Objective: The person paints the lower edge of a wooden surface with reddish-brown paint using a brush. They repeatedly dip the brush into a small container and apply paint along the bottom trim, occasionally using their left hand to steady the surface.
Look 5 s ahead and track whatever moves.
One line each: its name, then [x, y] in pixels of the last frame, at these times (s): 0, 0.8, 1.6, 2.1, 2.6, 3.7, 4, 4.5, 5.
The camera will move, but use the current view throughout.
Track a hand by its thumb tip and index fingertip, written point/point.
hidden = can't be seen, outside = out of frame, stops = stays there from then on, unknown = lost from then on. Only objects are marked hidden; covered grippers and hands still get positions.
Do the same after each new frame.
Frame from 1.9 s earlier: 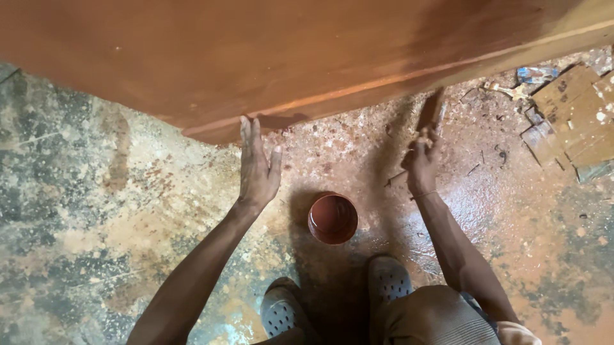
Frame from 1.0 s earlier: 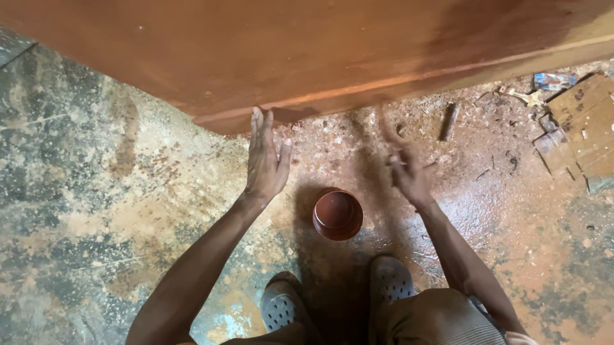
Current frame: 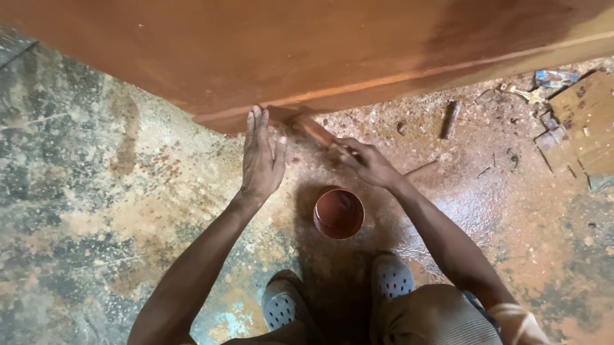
paintbrush with reddish-brown bristles: [319, 132] [321, 139] [383, 122] [484, 103] [381, 108] [470, 102] [335, 125] [454, 106] [318, 117]
left hand: [282, 138]/[261, 110] [283, 135]/[264, 106] [287, 136]/[265, 107] [287, 136]/[264, 107] [284, 135]/[261, 106] [284, 135]/[263, 106] [284, 132]/[262, 105] [283, 131]/[263, 106] [275, 126]/[259, 112]
right hand: [344, 156]/[336, 143] [347, 165]/[339, 150] [384, 150]/[382, 140] [462, 125]/[474, 111] [389, 139]/[386, 134] [458, 119]/[463, 108] [368, 155]/[362, 147] [443, 124]/[440, 118] [340, 146]/[333, 134]

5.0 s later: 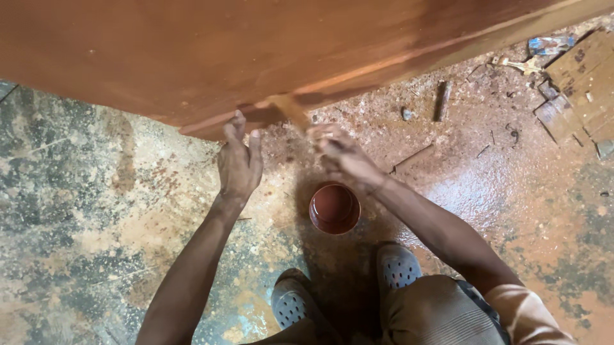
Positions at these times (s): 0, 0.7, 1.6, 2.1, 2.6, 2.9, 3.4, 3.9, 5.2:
paintbrush with reddish-brown bristles: [297, 117] [318, 131] [327, 123] [382, 105] [359, 112] [440, 95] [395, 97] [340, 128] [487, 80]
left hand: [255, 131]/[237, 117] [260, 132]/[242, 116] [261, 135]/[243, 117] [262, 136]/[245, 118] [261, 134]/[240, 115] [263, 136]/[243, 117] [264, 136]/[242, 117] [265, 137]/[244, 116] [276, 147]/[253, 124]
right hand: [323, 144]/[315, 133] [339, 154]/[332, 154] [354, 148]/[346, 138] [385, 130]/[384, 124] [378, 134]/[374, 121] [428, 118]/[429, 113] [402, 130]/[404, 118] [357, 149]/[354, 145] [463, 111]/[472, 100]

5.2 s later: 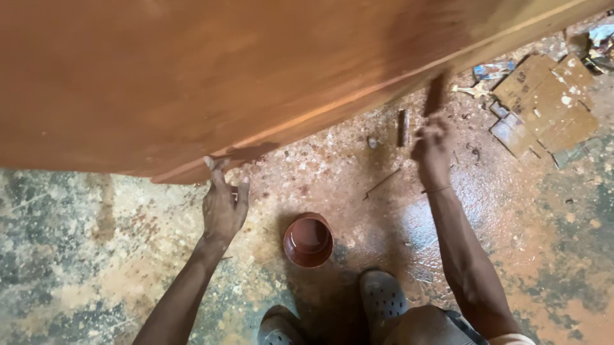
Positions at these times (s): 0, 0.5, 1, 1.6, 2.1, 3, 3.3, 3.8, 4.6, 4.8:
paintbrush with reddish-brown bristles: [435, 102] [396, 113] [339, 152] [309, 248] [311, 252] [328, 243] [321, 200] [409, 127] [427, 124] [369, 136]
right hand: [417, 131]/[425, 120] [407, 137]/[409, 125] [364, 179]/[357, 165] [342, 252]/[323, 248] [349, 254]/[334, 249] [369, 249]/[351, 243] [355, 217]/[342, 212] [405, 148]/[406, 140] [423, 138]/[424, 136] [379, 157]/[373, 155]

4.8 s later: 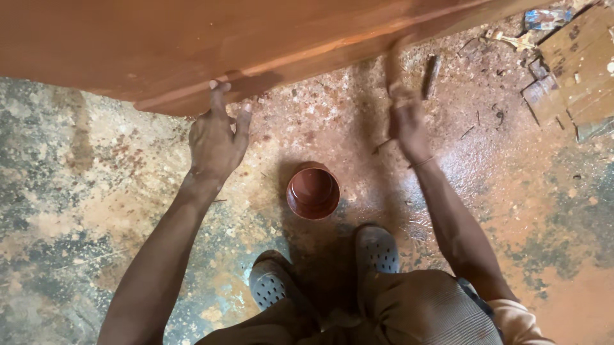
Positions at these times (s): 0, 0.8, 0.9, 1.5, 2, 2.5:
paintbrush with reddish-brown bristles: [394, 73] [440, 60] [393, 75] [495, 60] [388, 75] [424, 56]
right hand: [402, 100]/[394, 96] [446, 77]/[433, 88] [410, 97]/[397, 105] [484, 73]/[484, 72] [409, 109]/[406, 100] [424, 91]/[420, 89]

